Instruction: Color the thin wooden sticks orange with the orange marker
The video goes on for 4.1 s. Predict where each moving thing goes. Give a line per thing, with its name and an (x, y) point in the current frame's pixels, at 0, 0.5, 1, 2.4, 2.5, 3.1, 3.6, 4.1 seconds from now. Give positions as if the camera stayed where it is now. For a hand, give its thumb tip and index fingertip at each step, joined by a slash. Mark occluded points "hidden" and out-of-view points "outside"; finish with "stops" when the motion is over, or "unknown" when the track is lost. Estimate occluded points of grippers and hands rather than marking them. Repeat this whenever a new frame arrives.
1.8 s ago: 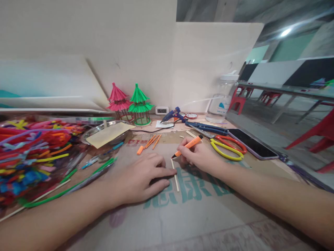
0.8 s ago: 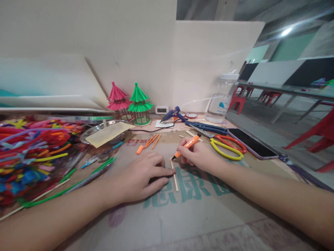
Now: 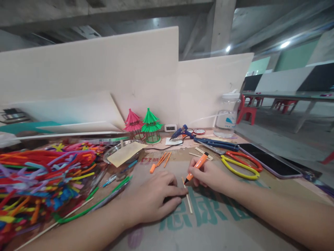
right hand: (186, 171)/(192, 173) (184, 167)/(190, 171) (185, 164)/(189, 169) (185, 165)/(189, 169) (185, 166)/(190, 169) (185, 167)/(190, 171) (186, 167)/(189, 170) (187, 165)/(188, 167)

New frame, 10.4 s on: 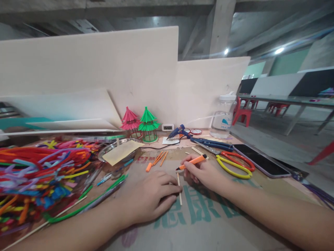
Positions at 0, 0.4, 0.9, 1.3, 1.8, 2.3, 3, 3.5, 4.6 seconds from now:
right hand: (182, 163)/(184, 167) (183, 163)/(184, 168) (184, 163)/(187, 167) (185, 165)/(187, 169) (184, 168)/(187, 171) stops

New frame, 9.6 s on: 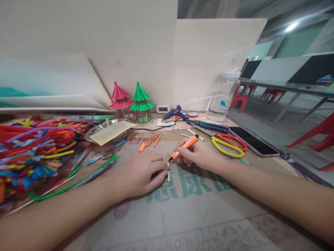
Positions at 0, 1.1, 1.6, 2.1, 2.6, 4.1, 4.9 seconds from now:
left hand: (167, 172)/(165, 176) (167, 173)/(166, 176) (167, 172)/(165, 176) (167, 173)/(164, 177) (167, 173)/(165, 176) (166, 167)/(172, 159) (166, 167)/(170, 153)

